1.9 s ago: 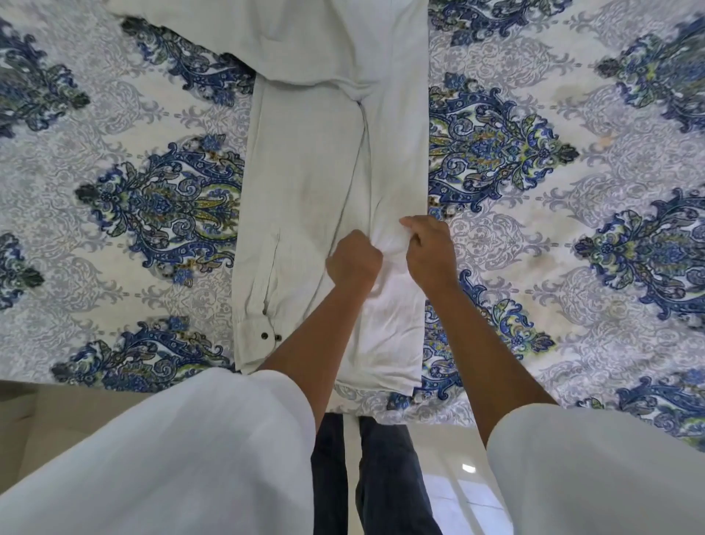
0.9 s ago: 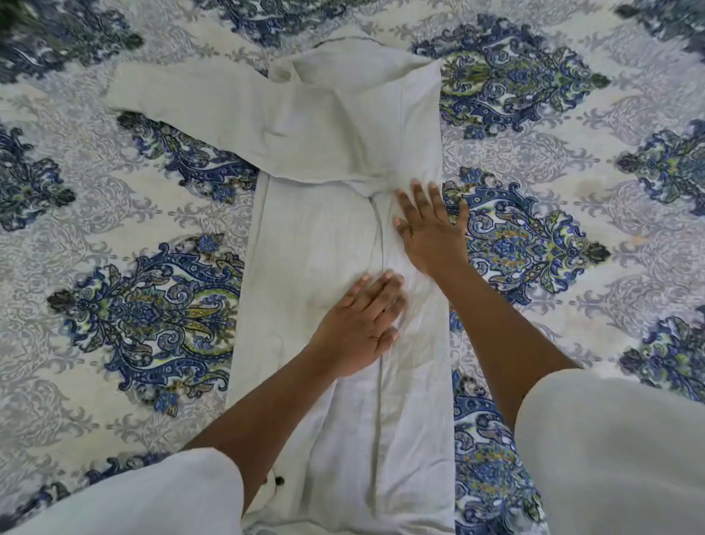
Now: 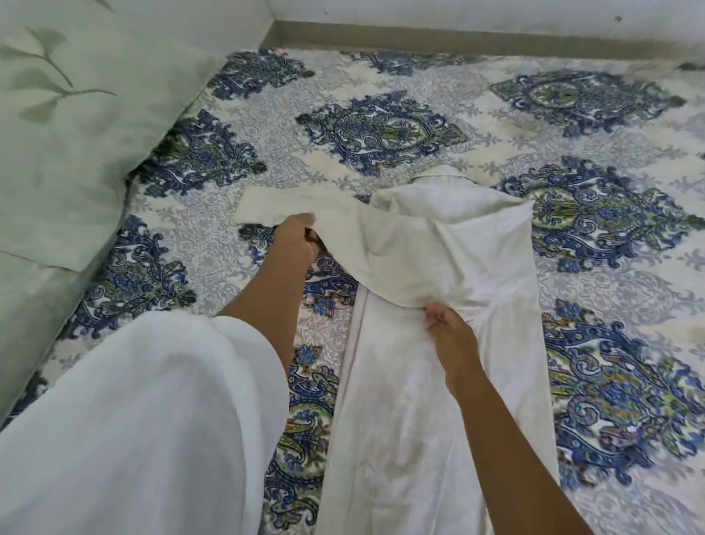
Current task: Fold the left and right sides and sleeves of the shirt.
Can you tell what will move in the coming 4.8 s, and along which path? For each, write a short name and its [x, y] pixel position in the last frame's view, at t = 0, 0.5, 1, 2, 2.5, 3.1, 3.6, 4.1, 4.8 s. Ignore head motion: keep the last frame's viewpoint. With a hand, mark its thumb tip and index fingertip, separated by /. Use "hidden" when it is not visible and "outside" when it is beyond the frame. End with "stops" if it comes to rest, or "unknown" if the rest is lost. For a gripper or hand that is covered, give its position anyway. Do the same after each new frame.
off-white button-up shirt: [441, 364] [462, 373] [441, 385] [462, 408] [456, 406] [453, 407] [449, 408] [442, 382] [445, 362]
left hand: [314, 220]/[311, 222] [471, 333]/[476, 338] [463, 415]/[476, 421] outside outside outside [459, 494]/[435, 467] [457, 336]/[449, 337] [436, 359]/[445, 360]
right hand: [430, 325]/[420, 303] [600, 253]/[530, 265] [484, 356]/[540, 307] outside outside outside [571, 529]/[567, 512] [523, 358]/[512, 325] [525, 226]/[521, 234]

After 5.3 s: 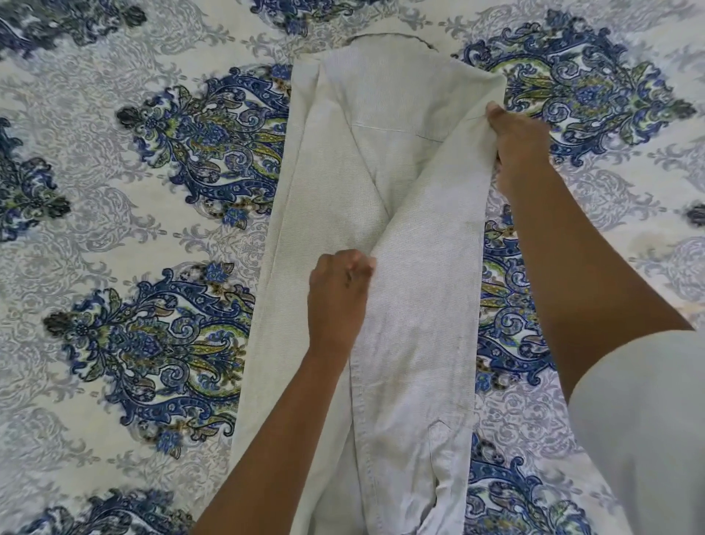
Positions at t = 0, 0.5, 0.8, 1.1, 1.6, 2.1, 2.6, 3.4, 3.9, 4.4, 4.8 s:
off-white button-up shirt: [374, 276] [370, 283] [368, 273] [370, 267] [371, 262] [371, 262] [371, 262] [371, 262] [363, 290] [369, 311] [370, 325]
left hand: [365, 259]/[364, 261] [407, 258]/[387, 231] [413, 185]/[415, 193] [428, 221]/[418, 185] [409, 302]/[412, 258] [385, 268]/[397, 223] [415, 306]/[439, 269] [412, 473]/[432, 435] [399, 505]/[420, 459] [432, 508]/[426, 514] [410, 496]/[421, 514]
right hand: [486, 104]/[495, 123] [503, 131]/[503, 133] [484, 122]/[488, 114] [488, 123]/[496, 100] [445, 130]/[468, 91] [426, 204]/[458, 174] [408, 361]/[440, 351] outside/[450, 508] outside outside/[448, 533] [443, 528]/[439, 529]

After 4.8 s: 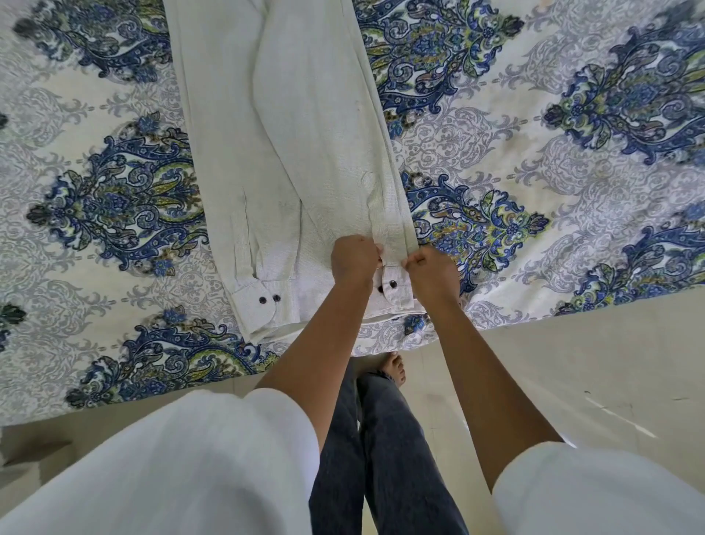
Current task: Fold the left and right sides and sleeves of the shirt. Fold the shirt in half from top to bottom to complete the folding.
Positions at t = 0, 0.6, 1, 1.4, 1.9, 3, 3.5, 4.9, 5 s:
off-white button-up shirt: [286, 116] [285, 124] [285, 124] [285, 124] [285, 124] [285, 124] [285, 124] [262, 54] [257, 41]
left hand: [375, 250]/[382, 248] [383, 311]/[398, 280] [382, 300]/[398, 272] [375, 279]/[394, 255] [332, 202]/[332, 169] [212, 315]/[207, 275] [226, 254]/[257, 228] [226, 152]/[242, 160] [227, 144]/[238, 157]
right hand: [407, 259]/[405, 263] [346, 196]/[325, 175] [323, 216]/[305, 192] [301, 123]/[287, 93] [349, 219]/[377, 191] [427, 272]/[417, 245] [415, 220]/[365, 207] [372, 131]/[362, 138] [368, 123]/[358, 127]

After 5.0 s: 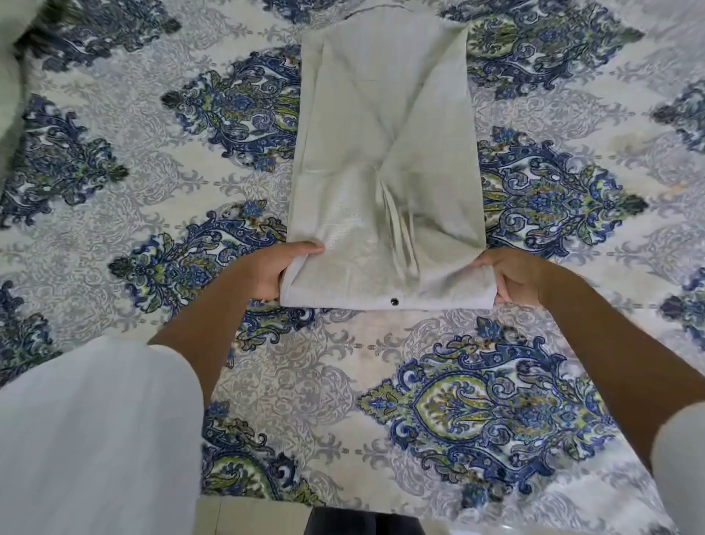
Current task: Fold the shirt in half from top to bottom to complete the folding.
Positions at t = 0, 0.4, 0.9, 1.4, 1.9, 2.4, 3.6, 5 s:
off-white button-up shirt: [386, 171] [386, 155] stops
left hand: [324, 250]/[327, 258] [320, 198]/[325, 201] [308, 179]/[311, 179] [299, 157]/[302, 165] [429, 157]/[425, 157] [344, 177]/[346, 170] [294, 182]/[296, 173] [397, 239]/[387, 201]
right hand: [469, 262]/[457, 264] [453, 201]/[455, 212] [460, 164]/[457, 164] [483, 141]/[469, 155] [482, 164]/[478, 165] [405, 185]/[404, 193] [385, 174]/[394, 180] [421, 203]/[434, 173]

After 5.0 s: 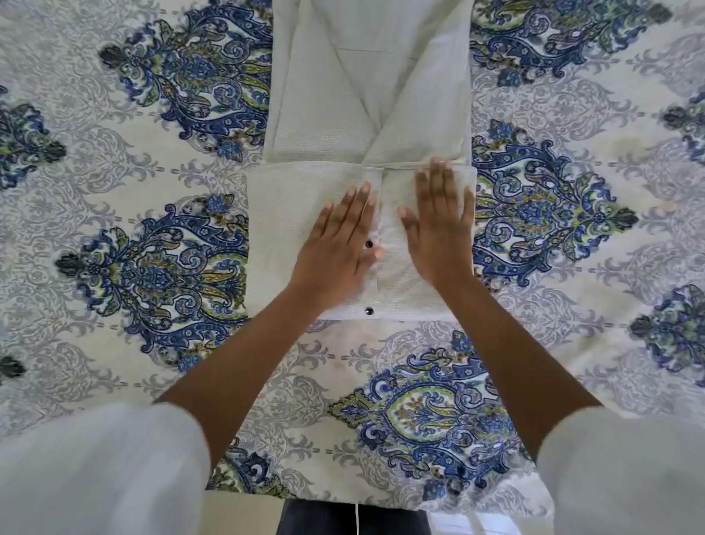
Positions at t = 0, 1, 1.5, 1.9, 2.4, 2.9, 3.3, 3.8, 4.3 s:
off-white button-up shirt: [366, 154] [366, 154] [369, 160] [378, 52] [378, 53] [373, 43] stops
left hand: [376, 248]/[369, 203] [239, 215]/[288, 186] [282, 196]/[320, 184] [277, 78]/[290, 82] outside outside [344, 35]/outside [268, 72]/[266, 80] [279, 73]/[276, 87]
right hand: [405, 209]/[421, 173] [485, 213]/[443, 185] [460, 217]/[424, 185] [455, 92]/[449, 100] outside/[466, 1] outside [411, 32]/outside [462, 76]/[474, 86] [461, 70]/[463, 79]

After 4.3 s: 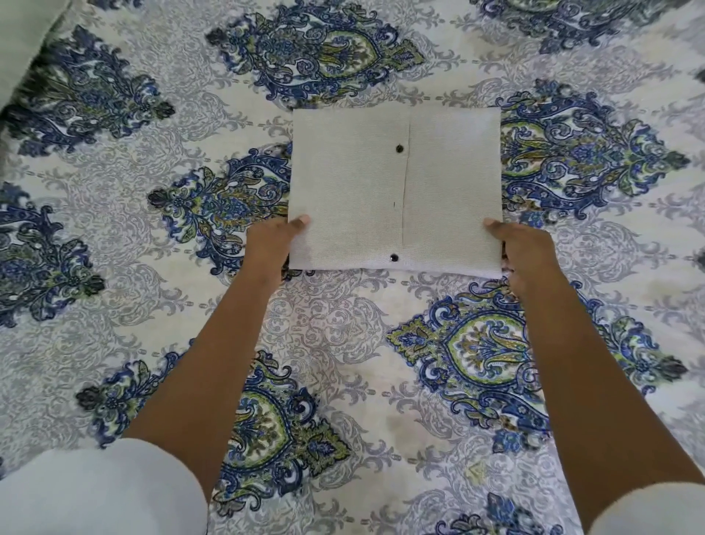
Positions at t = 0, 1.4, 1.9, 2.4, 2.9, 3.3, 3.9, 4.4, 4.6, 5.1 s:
off-white button-up shirt: [397, 190] [394, 194] [394, 194] [394, 194] [395, 196] [406, 199] [657, 224] [410, 369] [409, 366] [400, 373]
left hand: [308, 218]/[304, 228] [390, 252]/[375, 215] [402, 252]/[397, 216] [375, 168]/[379, 132] [318, 173]/[314, 174] [324, 184]/[328, 172] [473, 247]/[472, 240] [281, 367]/[320, 353] [267, 365]/[292, 361] [291, 379]/[255, 372]
right hand: [483, 220]/[486, 227] [406, 239]/[403, 217] [432, 212]/[423, 200] [424, 161]/[421, 135] [472, 180]/[472, 192] [473, 194]/[473, 185] outside [331, 503]/[345, 447] [320, 463]/[332, 411] [462, 273]/[461, 260]

